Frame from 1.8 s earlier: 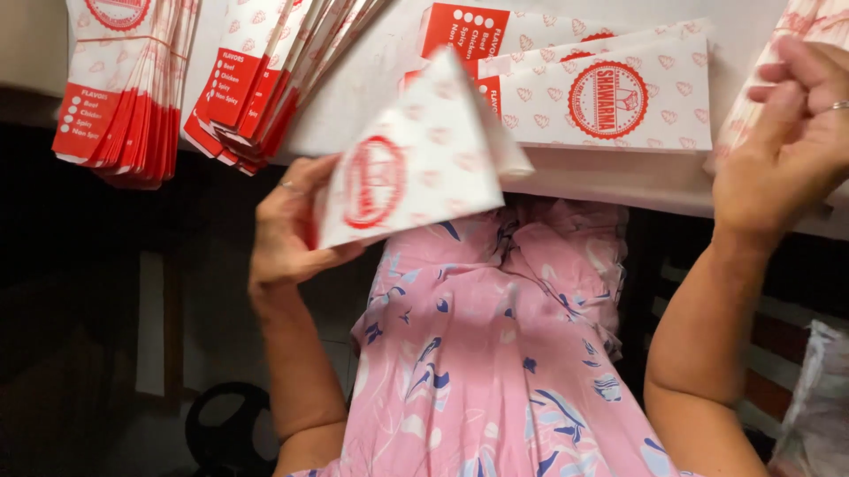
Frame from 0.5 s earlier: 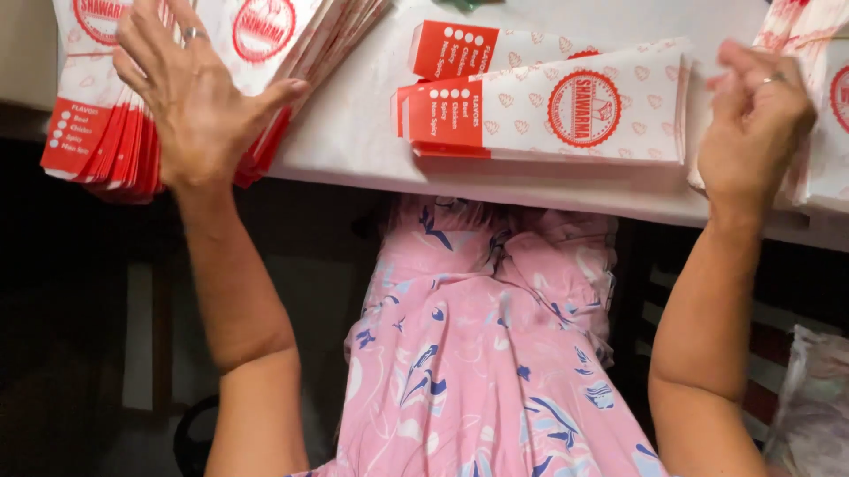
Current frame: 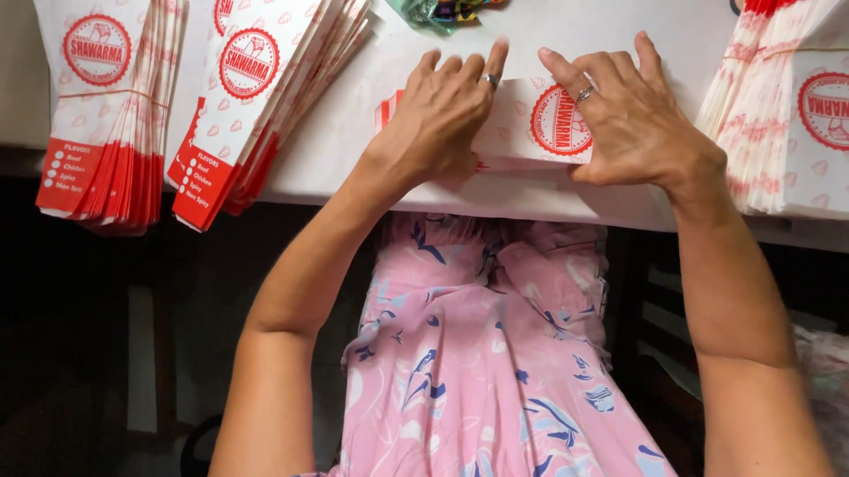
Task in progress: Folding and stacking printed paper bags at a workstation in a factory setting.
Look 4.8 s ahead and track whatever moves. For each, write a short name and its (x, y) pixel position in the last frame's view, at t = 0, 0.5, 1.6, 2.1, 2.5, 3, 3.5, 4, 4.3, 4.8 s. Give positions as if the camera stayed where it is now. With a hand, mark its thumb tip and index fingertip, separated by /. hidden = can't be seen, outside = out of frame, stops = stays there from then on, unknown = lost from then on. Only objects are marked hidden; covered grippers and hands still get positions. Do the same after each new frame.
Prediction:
stack of red and white paper bags: (531, 122) (533, 108) (549, 127) (679, 51) (703, 60) (760, 234) (680, 61) (674, 68) stops
nested red and white paper bags: hidden hidden hidden hidden hidden hidden (240, 96) (244, 84) (238, 92) (475, 147)
left hand: (474, 160)/(502, 48) (527, 147)/(518, 72) (474, 132)/(427, 91) (604, 107)/outside (599, 116)/(587, 24) (586, 143)/(606, 150) (447, 68)/(441, 33) (291, 97)/(184, 66) (286, 112)/(172, 38) (427, 200)/(429, 116)
right hand: (581, 185)/(544, 51) (506, 147)/(517, 68) (567, 118)/(570, 74) (617, 85)/(660, 109) (578, 118)/(602, 85) (744, 117)/(618, 103) (683, 33)/outside (643, 59)/outside (600, 114)/(629, 39) (550, 110)/(567, 100)

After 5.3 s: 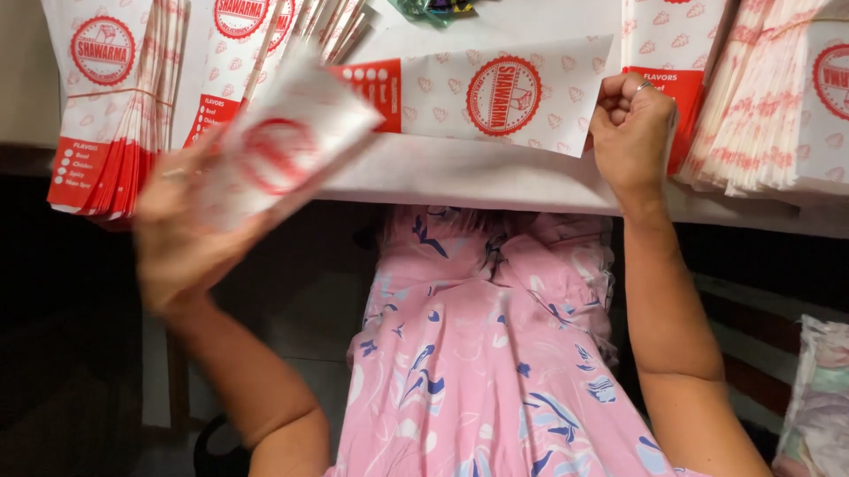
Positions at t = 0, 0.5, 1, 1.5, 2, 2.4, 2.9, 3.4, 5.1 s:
nested red and white paper bags: (276, 148) (422, 146) (443, 163) (181, 188) (422, 165) (200, 180) (468, 101) (467, 116) (455, 129)
stack of red and white paper bags: (478, 95) (441, 105) (441, 105) (441, 105) (441, 105) (441, 105) (441, 105) (436, 128) (393, 165)
left hand: (270, 210)/(218, 134) (378, 201)/(364, 120) (397, 226)/(385, 134) (185, 256)/(107, 189) (376, 217)/(360, 136) (204, 241)/(136, 166) (451, 142)/(454, 47) (428, 166)/(440, 66) (275, 61)/(199, 33)
right hand: (600, 108)/(590, 100) (530, 107)/(535, 91) (531, 124)/(535, 102) (598, 103)/(583, 96) (516, 123)/(519, 111) (587, 98)/(583, 90) (588, 100)/(585, 100) (516, 180)/(477, 68) (481, 149)/(463, 92)

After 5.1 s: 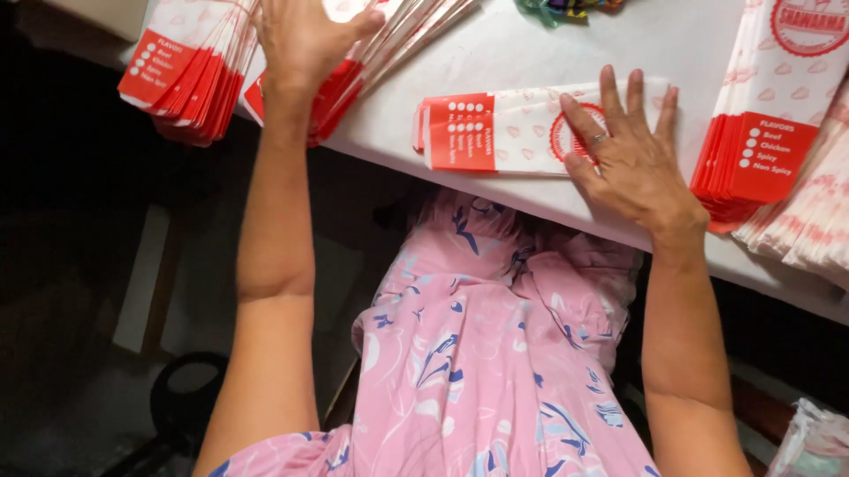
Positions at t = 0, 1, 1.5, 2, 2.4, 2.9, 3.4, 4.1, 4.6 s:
nested red and white paper bags: (332, 33) (548, 147) (357, 139) (491, 169) (505, 180) (307, 149) (501, 186) (278, 163) (496, 193)
left hand: (384, 16)/outside (474, 191)/(484, 91) (317, 189)/(288, 110) (425, 203)/(421, 126) (440, 224)/(437, 133) (277, 220)/(228, 142) (432, 230)/(424, 139) (250, 229)/(199, 160) (432, 237)/(430, 146)
right hand: (565, 156)/(562, 96) (638, 127)/(655, 102) (701, 136)/(684, 123) (580, 166)/(591, 133) (596, 159)/(611, 115) (708, 133)/(702, 116) (569, 160)/(582, 142) (698, 120)/(683, 111) (575, 160)/(578, 146)

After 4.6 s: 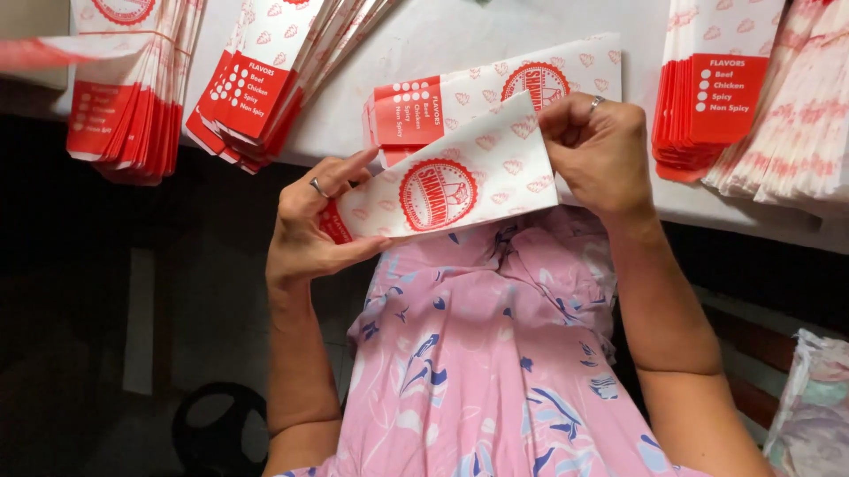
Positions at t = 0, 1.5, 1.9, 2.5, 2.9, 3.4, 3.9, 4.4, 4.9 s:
nested red and white paper bags: (451, 183) hidden (618, 117) (167, 146) (412, 132) (467, 150) (190, 151) (463, 151) (230, 137)
left hand: (393, 240)/(372, 148) (485, 154)/(504, 35) (497, 240)/(502, 22) (184, 213)/(99, 158) (358, 202)/(343, 120) (408, 219)/(391, 123) (201, 243)/(143, 182) (404, 211)/(391, 122) (213, 217)/(149, 152)

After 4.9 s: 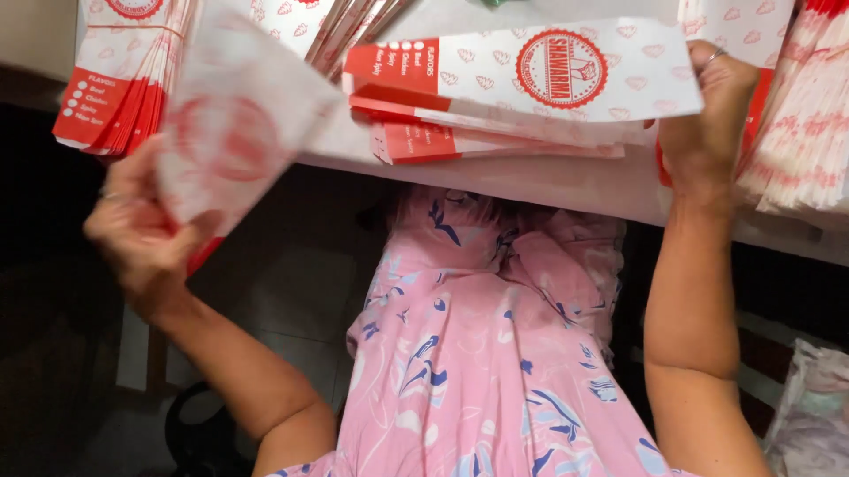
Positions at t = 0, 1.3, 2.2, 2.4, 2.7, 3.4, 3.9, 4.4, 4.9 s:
stack of red and white paper bags: (497, 133) (497, 133) (497, 133) (497, 133) (497, 133) (485, 105) (453, 86) stops
nested red and white paper bags: (236, 133) (168, 105) (541, 91) (538, 105) (529, 104) (504, 105) (492, 111) stops
nested red and white paper bags: hidden hidden hidden hidden hidden hidden hidden (286, 38) (291, 20)
left hand: (218, 212)/(156, 145) (175, 207)/(85, 132) (480, 123)/(502, 39) (479, 125)/(505, 42) (487, 134)/(494, 41) (454, 158)/(483, 40) (507, 144)/(487, 60) (459, 134)/(462, 78) (328, 43)/outside
right hand: (655, 62)/(660, 102) (628, 74)/(638, 78) (684, 50)/(662, 69) (649, 61)/(655, 65) (622, 92)/(639, 69) (544, 169)/(507, 46) (494, 150)/(502, 47) (513, 124)/(530, 57) (514, 135)/(539, 57)

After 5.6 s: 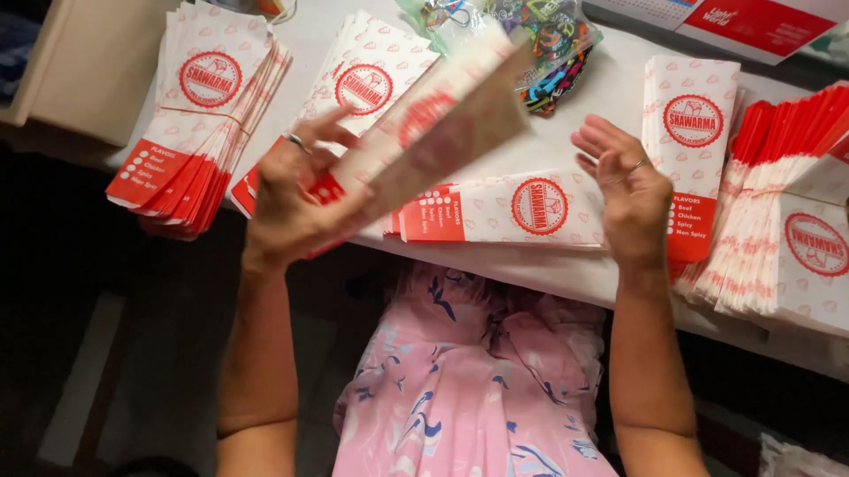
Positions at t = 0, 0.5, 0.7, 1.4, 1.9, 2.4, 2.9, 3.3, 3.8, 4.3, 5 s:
stack of red and white paper bags: (501, 209) (501, 209) (501, 209) (501, 209) (527, 185) (507, 187) (508, 198) (516, 188) stops
nested red and white paper bags: (418, 139) (494, 222) (491, 224) (270, 203) (398, 178) (379, 174) (394, 186) (459, 219) (405, 229) (313, 204) (475, 231)
red and white shawarma paper bag: hidden hidden hidden hidden hidden hidden hidden hidden (540, 197) (532, 198) (521, 170)
left hand: (375, 188)/(349, 109) (435, 267)/(446, 175) (430, 272)/(441, 180) (231, 286)/(179, 211) (344, 238)/(321, 161) (330, 236)/(302, 160) (342, 245)/(321, 168) (400, 264)/(398, 178) (354, 278)/(343, 204) (273, 275)/(236, 200) (422, 284)/(424, 193)
right hand: (603, 152)/(584, 134) (579, 198)/(586, 177) (572, 195)/(576, 167) (619, 202)/(611, 195) (521, 234)/(523, 115) (518, 264)/(493, 149) (522, 254)/(497, 156) (529, 197)/(539, 183) (613, 180)/(615, 202) (613, 200)/(633, 223) (556, 212)/(554, 202)

